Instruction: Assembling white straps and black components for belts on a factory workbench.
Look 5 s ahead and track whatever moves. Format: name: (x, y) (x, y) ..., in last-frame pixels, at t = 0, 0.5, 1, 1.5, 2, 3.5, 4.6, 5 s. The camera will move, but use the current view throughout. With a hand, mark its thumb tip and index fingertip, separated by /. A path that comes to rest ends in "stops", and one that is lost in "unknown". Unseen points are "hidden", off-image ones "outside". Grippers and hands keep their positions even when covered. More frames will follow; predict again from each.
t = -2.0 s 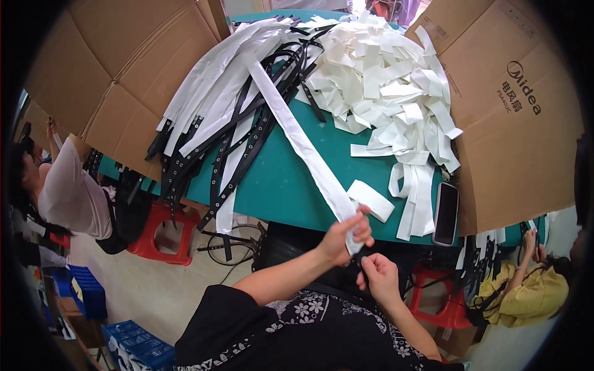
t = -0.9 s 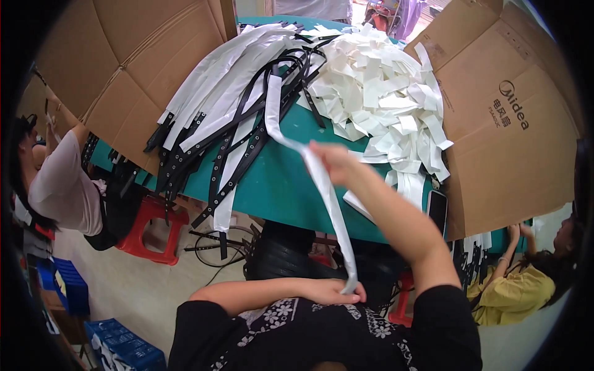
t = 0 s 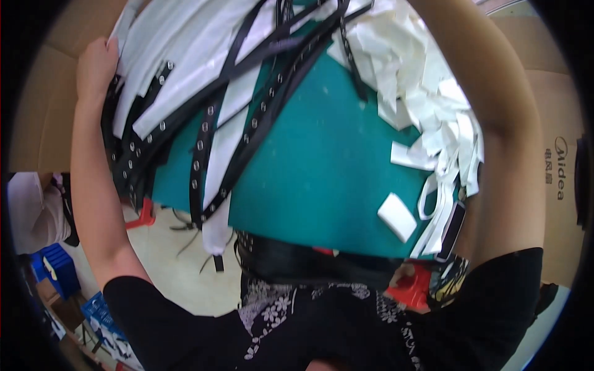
white belt sleeve: hidden hidden hidden hidden hidden (400, 52) (414, 128) (414, 140)
black belt with eyelets: hidden hidden hidden (371, 251) (367, 276) (433, 239) (415, 241) (418, 230)
bundle of black belts: (316, 267) (316, 267) (331, 277) (346, 291) (370, 301) stops
left hand: (118, 33)/(111, 43) (280, 302)/(283, 288) (293, 281)/(318, 255) (354, 244)/(359, 233) (354, 302)/(368, 300) (404, 79)/(391, 77) (397, 200)/(396, 200) (394, 201)/(396, 199)
right hand: outside (380, 301)/(376, 282) (346, 292)/(357, 276) (349, 303)/(358, 280) (395, 278)/(381, 273) (435, 243)/(426, 239) (407, 245)/(401, 241) (405, 223)/(397, 224)

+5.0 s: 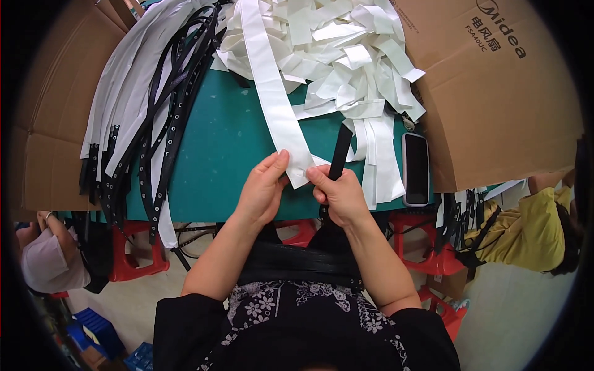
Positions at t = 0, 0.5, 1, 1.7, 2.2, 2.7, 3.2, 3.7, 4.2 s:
white belt sleeve: (270, 91) (260, 90) (242, 86) (267, 94) (294, 109) (250, 103) (272, 115) (309, 125) (275, 125)
black belt with eyelets: (334, 172) (318, 169) (298, 191) (310, 192) (325, 199) (339, 206) (362, 234) (376, 265) (383, 239)
left hand: (284, 153)/(300, 153) (283, 156)/(294, 162) (267, 144)/(274, 151) (299, 176)/(300, 202) (326, 220)/(316, 232) (284, 143)/(288, 152) (330, 184)/(333, 179) (374, 239)/(375, 237) (376, 209)/(376, 206)
right hand: (308, 169)/(306, 175) (299, 169)/(299, 183) (303, 200)/(306, 208) (310, 196)/(315, 200) (325, 199)/(319, 199) (358, 226)/(351, 231) (373, 241)/(364, 240) (390, 235)/(378, 226) (392, 250)/(388, 254)

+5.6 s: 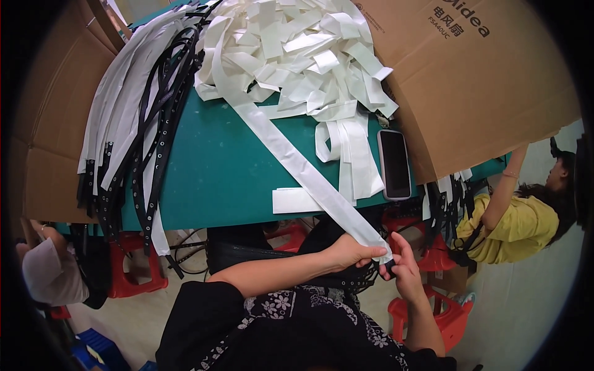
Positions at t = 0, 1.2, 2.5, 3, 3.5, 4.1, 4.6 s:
white belt sleeve: (281, 148) (283, 156) (270, 141) (263, 144) (265, 151) (258, 148) (238, 128)
black belt with eyelets: (390, 268) (387, 245) (392, 237) (386, 235) (382, 251) (370, 228) (358, 207)
folded stack of white sleeves: (297, 200) (297, 200) (297, 200) (297, 200) (297, 200) (297, 200) (315, 200)
left hand: (383, 250)/(381, 250) (377, 248)/(383, 227) (372, 231)/(373, 229) (360, 228)/(358, 232) (373, 242)/(372, 237) (365, 228)/(371, 223) (313, 216)/(323, 196)
right hand: (392, 262)/(391, 240) (390, 248)/(391, 253) (395, 245)/(394, 247) (392, 247)/(391, 249) (385, 241)/(389, 248) (385, 236)/(380, 239) (361, 196)/(351, 197)

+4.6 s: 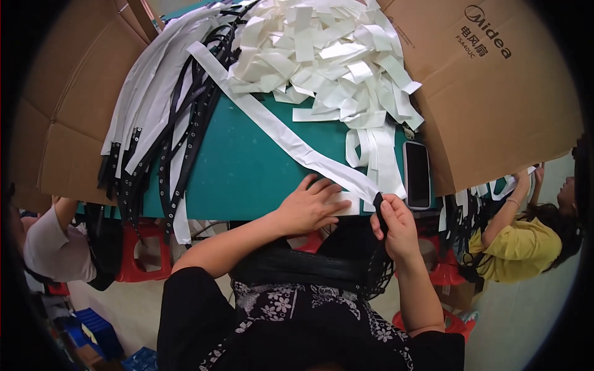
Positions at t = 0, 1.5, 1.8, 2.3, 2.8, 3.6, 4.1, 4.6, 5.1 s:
white belt sleeve: (274, 128) (246, 143) (250, 150) (243, 161) (179, 136) (137, 41) (136, 46) stops
black belt with eyelets: (381, 211) (341, 262) (349, 266) (245, 160) (172, 135) (136, 40) hidden hidden hidden
white belt sleeve: hidden hidden hidden hidden hidden hidden (275, 60) (268, 72) (261, 85)
folded stack of white sleeves: (340, 203) (284, 119) stops
left hand: (336, 219)/(347, 200) (330, 246)/(331, 252) (340, 260)/(340, 262) (318, 248)/(324, 244) (184, 276)/(195, 281) (124, 90)/(120, 90) (250, 101)/(249, 104) (270, 106)/(273, 109) (248, 119)/(251, 122)
right hand: (384, 201)/(375, 202) (350, 275)/(343, 270) (349, 269)/(344, 263) (331, 266)/(315, 249) (181, 34)/(174, 38) (284, 74)/(303, 60) (289, 69)/(298, 67) (293, 93)/(304, 87) (294, 94)/(301, 91)

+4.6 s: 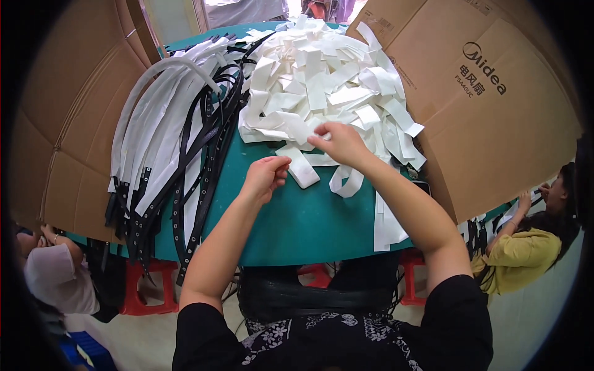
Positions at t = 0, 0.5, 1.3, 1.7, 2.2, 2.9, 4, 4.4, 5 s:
white belt sleeve: (283, 122) (273, 133) (272, 172) (264, 180) (258, 181) (308, 178) (279, 178) (278, 168) (265, 165)
black belt with eyelets: hidden hidden hidden (276, 290) (309, 274) (321, 258) (333, 250) (326, 244) (313, 259)
left hand: (286, 156)/(288, 159) (266, 170)/(268, 172) (270, 216)/(276, 220) (263, 210)/(258, 215) (253, 213)/(258, 213) (322, 247)/(329, 251) (307, 237)/(314, 236) (298, 219)/(300, 228) (292, 218)/(294, 226)
right hand: (308, 144)/(317, 137) (306, 142)/(311, 139) (318, 272)/(320, 266) (286, 306)/(289, 295) (325, 292)/(321, 285) (340, 251)/(320, 256) (316, 245)/(319, 251) (325, 247)/(321, 260) (323, 267)/(325, 286)

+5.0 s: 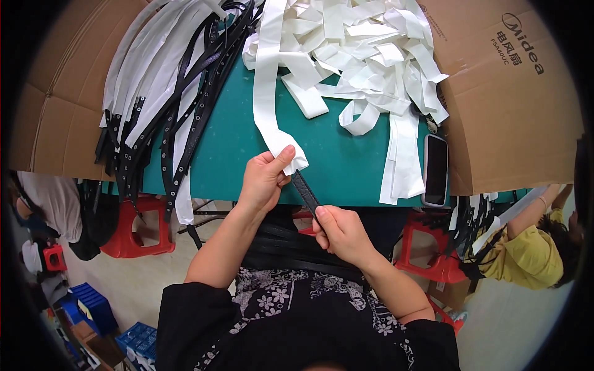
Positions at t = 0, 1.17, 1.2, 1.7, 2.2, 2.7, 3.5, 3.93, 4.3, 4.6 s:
white belt sleeve: (265, 83) (269, 96) (266, 95) (289, 116) (311, 115) (339, 134) (346, 142) (355, 157) (347, 157) (338, 137)
black belt with eyelets: (309, 198) (319, 209) (316, 204) (350, 241) (378, 254) (394, 274) (403, 283) (405, 277) (397, 275) (395, 276)
left hand: (290, 146)/(292, 157) (299, 170)/(300, 179) (297, 169)/(297, 177) (336, 206)/(338, 215) (370, 222)/(369, 229) (392, 255)/(390, 258) (401, 267)/(399, 269) (401, 250)/(396, 251) (398, 258)/(395, 257) (398, 260)/(395, 259)
right hand: (320, 209)/(319, 231) (320, 193)/(309, 197) (324, 200)/(314, 200) (360, 251)/(359, 237) (383, 264)/(381, 264) (394, 277)/(389, 279) (398, 289)/(394, 290) (405, 292)/(402, 296) (402, 279)/(395, 285) (394, 283)/(390, 288)

